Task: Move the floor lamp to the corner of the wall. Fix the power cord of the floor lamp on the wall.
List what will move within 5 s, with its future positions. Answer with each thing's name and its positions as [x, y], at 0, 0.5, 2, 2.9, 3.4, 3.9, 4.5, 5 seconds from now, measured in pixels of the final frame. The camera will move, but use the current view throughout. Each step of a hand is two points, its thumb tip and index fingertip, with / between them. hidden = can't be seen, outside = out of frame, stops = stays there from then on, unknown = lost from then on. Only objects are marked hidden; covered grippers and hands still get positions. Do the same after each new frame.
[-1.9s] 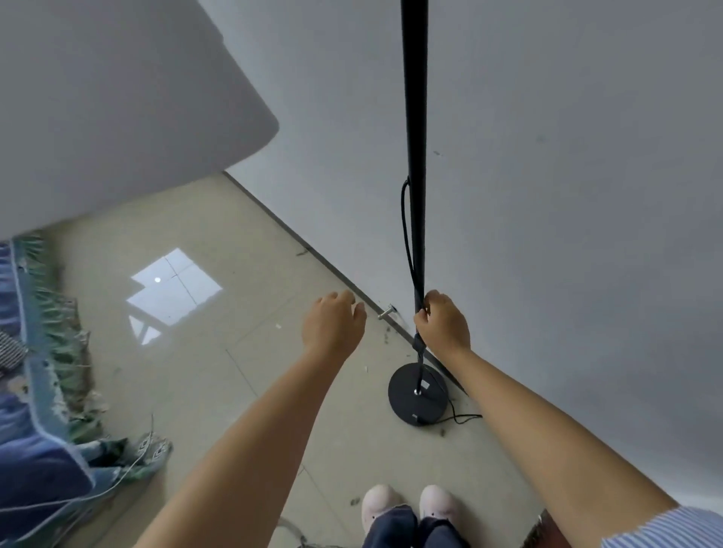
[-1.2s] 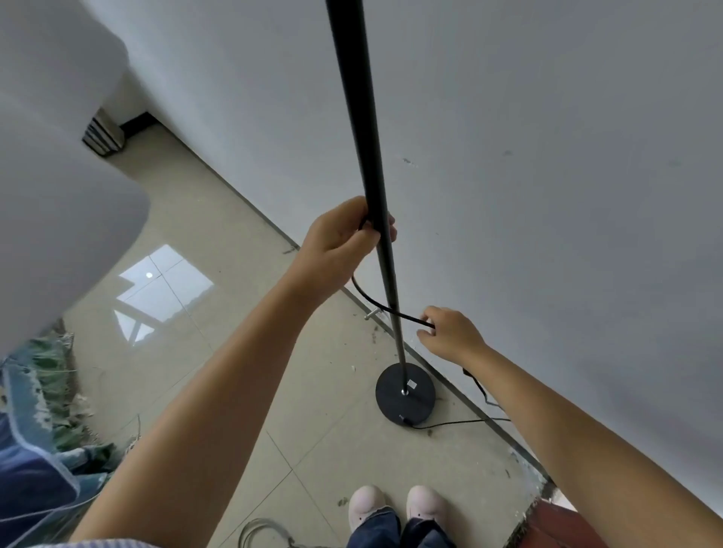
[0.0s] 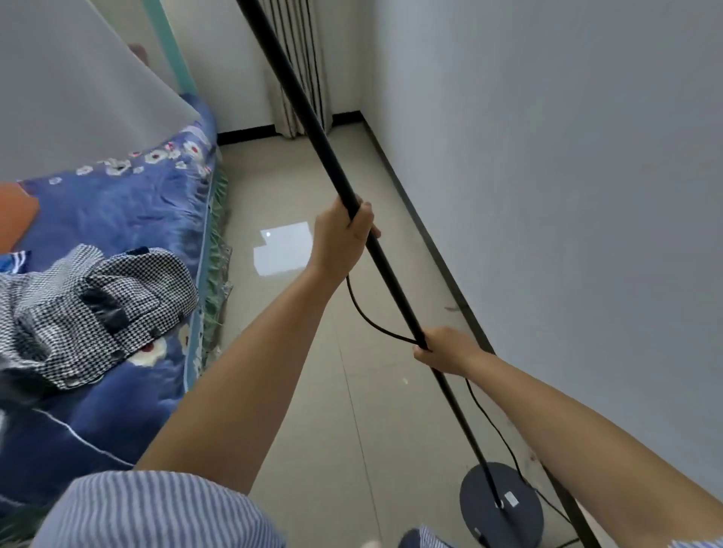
black floor lamp: [375, 251] [268, 98] outside outside outside outside stops
black power cord: [452, 362] [335, 188] [293, 19] [325, 17] [333, 19] [333, 21] [334, 13] [343, 25]
left hand: [362, 201]/[367, 213] [250, 56]/[248, 57] outside outside outside outside outside [331, 9]/[340, 4]
right hand: [419, 345]/[428, 349] [311, 185]/[314, 180] [285, 20]/[285, 12] [317, 8]/[318, 11] [328, 9]/[328, 14] [330, 16]/[329, 18] [330, 2]/[331, 3] [344, 26]/[339, 23]

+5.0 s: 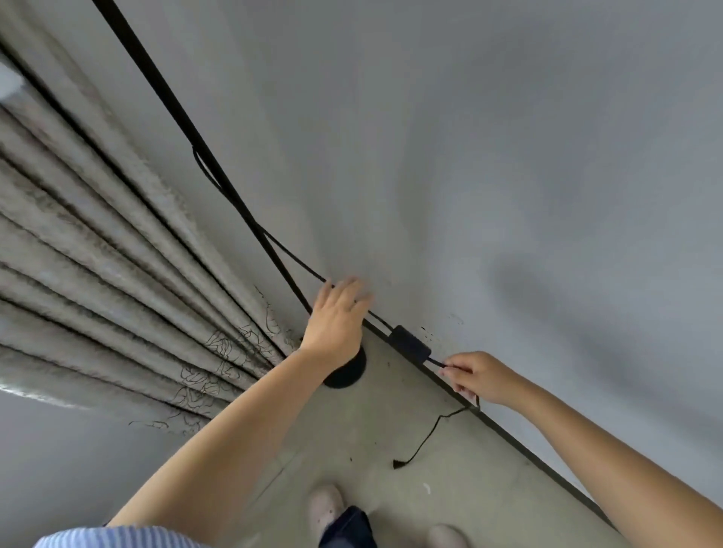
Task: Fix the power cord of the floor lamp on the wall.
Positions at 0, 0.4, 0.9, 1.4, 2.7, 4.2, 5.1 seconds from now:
black power cord: [429, 359] [388, 335] [376, 301] [379, 286] [389, 289] [449, 317] [478, 326]
left hand: [349, 316]/[370, 284] [364, 317]/[367, 307] [356, 293]/[359, 292] [370, 282]/[360, 276] [370, 276]/[373, 279] [437, 309]/[437, 311] [453, 354]/[460, 346]
right hand: [441, 369]/[438, 384] [408, 346]/[409, 357] [388, 307]/[390, 308] [394, 293]/[393, 293] [405, 298]/[403, 291] [464, 324]/[464, 327] [467, 380]/[453, 379]

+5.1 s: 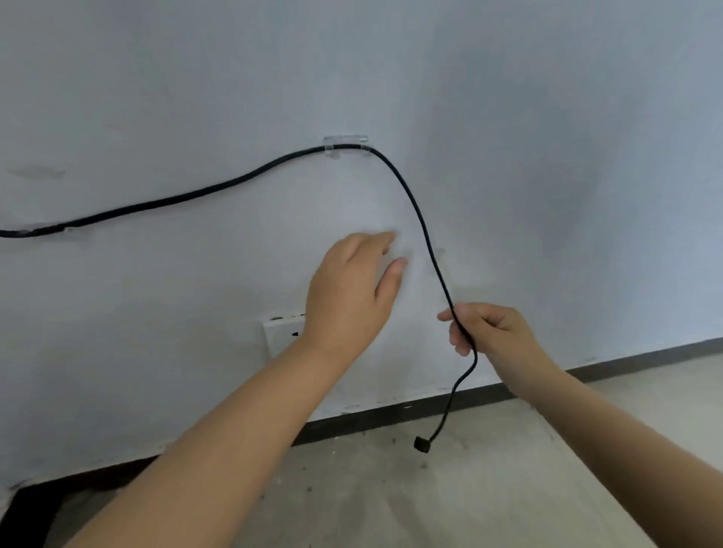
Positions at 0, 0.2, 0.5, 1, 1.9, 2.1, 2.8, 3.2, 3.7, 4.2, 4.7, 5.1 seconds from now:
black power cord: [390, 166] [393, 171] [378, 174] [383, 214] [392, 219] [389, 218] [404, 307] [383, 334] [381, 326] [381, 330] [382, 333] [421, 318]
left hand: [399, 257]/[392, 238] [426, 256]/[431, 248] [405, 273]/[412, 257] [434, 254]/[446, 261] [434, 242]/[457, 260] [426, 248]/[453, 263] [357, 451]/[340, 422] [325, 440]/[331, 438] [313, 405]/[315, 411] [321, 412]/[329, 410] [291, 406]/[287, 401] [270, 429]/[268, 414]
right hand: [451, 305]/[435, 325] [454, 335]/[444, 369] [433, 308]/[439, 332] [469, 297]/[452, 304] [417, 323]/[404, 328] [412, 322]/[401, 329] [375, 365]/[380, 377] [352, 380]/[351, 394] [344, 376]/[347, 390] [349, 374]/[353, 386] [355, 374]/[360, 397] [367, 399]/[371, 414]

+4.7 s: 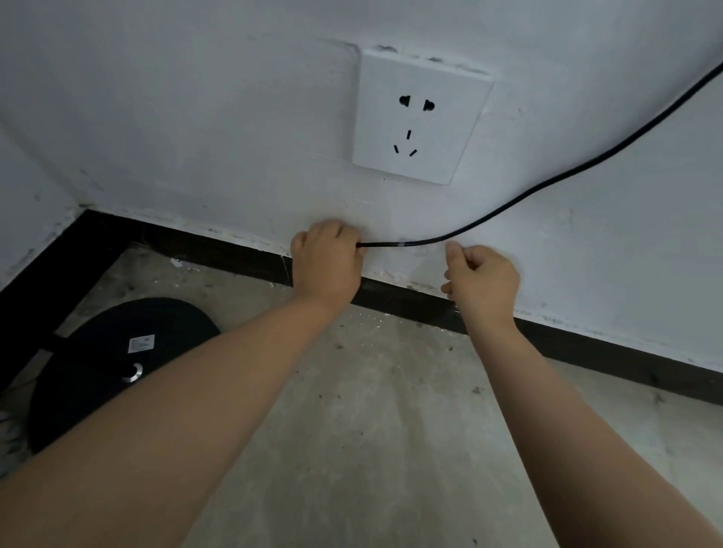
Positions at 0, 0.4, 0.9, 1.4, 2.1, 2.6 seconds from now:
black power cord: [514, 201] [602, 189] [637, 180] [537, 197] stops
left hand: [354, 243]/[351, 238] [321, 253]/[325, 237] [393, 292]/[393, 280] [377, 302]/[374, 278] [364, 266]/[358, 276] [367, 256]/[364, 266]
right hand: [451, 238]/[446, 267] [454, 275]/[451, 295] [541, 323]/[569, 359] [441, 243]/[427, 257] [442, 239]/[434, 250] [440, 232]/[440, 254]

